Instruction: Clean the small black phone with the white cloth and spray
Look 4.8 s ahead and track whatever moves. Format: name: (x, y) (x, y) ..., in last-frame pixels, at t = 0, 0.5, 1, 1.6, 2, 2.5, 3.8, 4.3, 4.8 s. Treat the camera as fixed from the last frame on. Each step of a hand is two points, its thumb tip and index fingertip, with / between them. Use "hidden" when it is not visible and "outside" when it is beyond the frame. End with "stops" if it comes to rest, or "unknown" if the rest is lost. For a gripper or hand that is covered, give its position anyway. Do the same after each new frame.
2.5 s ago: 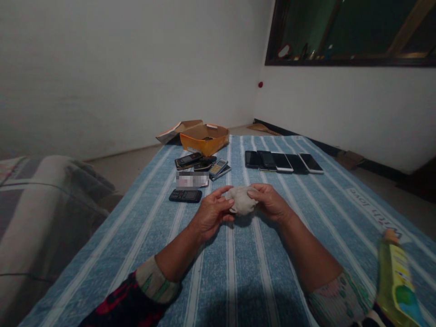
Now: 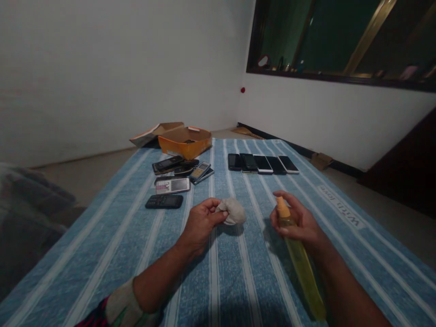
small black keypad phone: (229, 204) (229, 204) (229, 204) (229, 204) (229, 204) (229, 204) (229, 204) (224, 211) (223, 211)
white cloth: (232, 212) (229, 208) (231, 212) (233, 214) (230, 212) (230, 213) (233, 207) (231, 202) (227, 212)
yellow-green spray bottle: (301, 263) (280, 267) (281, 266) (282, 265) (324, 248) (345, 265) (341, 255) stops
left hand: (231, 214)/(227, 207) (228, 211)/(223, 207) (232, 214)/(227, 209) (233, 216)/(228, 212) (230, 214)/(225, 210) (228, 214)/(223, 210) (225, 215)/(219, 212) (227, 223)/(218, 209) (226, 219)/(221, 211)
right hand: (280, 230)/(274, 196) (254, 230)/(247, 202) (255, 229)/(246, 202) (255, 228)/(246, 197) (308, 203)/(316, 190) (333, 215)/(338, 213) (232, 209)/(234, 204) (232, 205)/(228, 205) (229, 211)/(229, 216)

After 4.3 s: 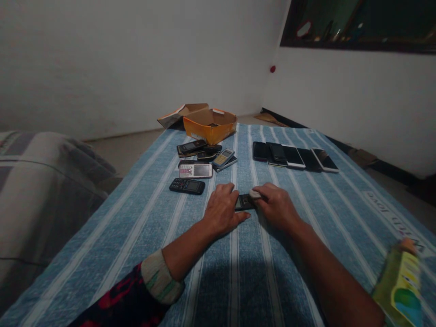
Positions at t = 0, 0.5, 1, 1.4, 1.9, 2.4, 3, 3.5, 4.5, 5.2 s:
white cloth: (255, 194) (248, 203) (250, 194) (245, 196) (248, 206) (253, 195) (253, 206) (250, 198) (256, 201) (254, 210)
right hand: (256, 198)/(250, 197) (251, 204)/(250, 208) (254, 197)/(252, 201) (250, 198)/(248, 202) (252, 205)/(249, 210) (257, 199)/(254, 203) (254, 205)/(252, 211) (255, 200)/(251, 206) (259, 204)/(255, 209) (255, 212)/(252, 219)

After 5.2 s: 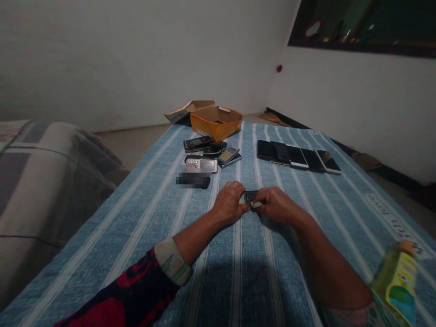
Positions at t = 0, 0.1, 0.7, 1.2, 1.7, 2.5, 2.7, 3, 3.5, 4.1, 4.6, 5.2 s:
white cloth: (256, 204) (260, 204) (268, 196) (252, 193) (246, 194) (257, 192) (245, 192) (250, 193) (252, 192) (254, 200) (251, 198) (255, 204)
right hand: (257, 207)/(254, 213) (258, 206)/(255, 208) (264, 191)/(259, 188) (256, 195)/(252, 200) (250, 196)/(247, 201) (259, 193)/(255, 197) (251, 193)/(249, 196) (255, 193)/(253, 196) (257, 194)/(254, 196) (256, 202)/(254, 208) (255, 204)/(252, 208) (257, 207)/(253, 211)

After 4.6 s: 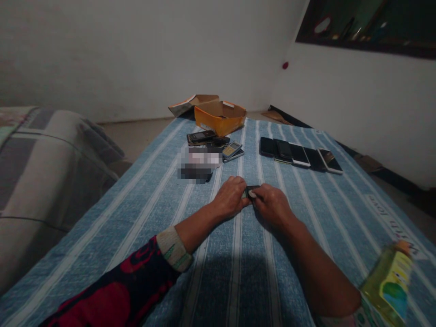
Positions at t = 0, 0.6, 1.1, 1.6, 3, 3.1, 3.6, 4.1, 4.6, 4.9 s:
white cloth: (252, 193) (255, 200) (260, 188) (259, 194) (245, 193) (248, 190) (256, 181) hidden hidden hidden
right hand: (255, 200)/(252, 204) (257, 202)/(253, 206) (264, 191)/(257, 190) (265, 199)/(259, 202) (248, 196)/(245, 196) (252, 196)/(250, 196) (249, 193)/(248, 194) (257, 194)/(256, 197) (254, 194)/(253, 196) (251, 194)/(250, 196)

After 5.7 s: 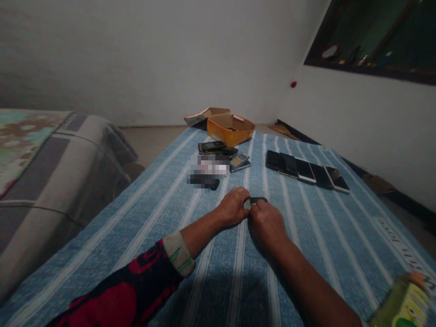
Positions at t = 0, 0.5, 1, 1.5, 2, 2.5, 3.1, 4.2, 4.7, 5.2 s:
white cloth: (253, 206) (260, 208) (252, 206) (255, 204) (259, 205) (260, 206) (264, 209) (267, 201) (263, 207) (262, 208)
right hand: (255, 211)/(252, 214) (264, 212)/(258, 211) (257, 211)/(253, 214) (260, 210)/(256, 212) (263, 210)/(259, 213) (264, 211)/(260, 215) (268, 214)/(264, 217) (272, 207)/(267, 208) (269, 213)/(264, 214) (264, 214)/(261, 216)

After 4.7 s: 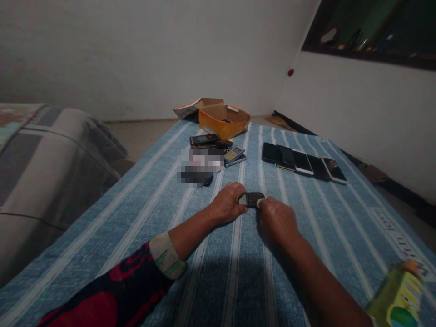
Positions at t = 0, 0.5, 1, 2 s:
white cloth: (260, 203) (258, 204) (250, 204) (251, 204)
right hand: (265, 209)/(261, 210) (261, 211)/(257, 212) (256, 211)/(253, 214) (254, 212)/(252, 215)

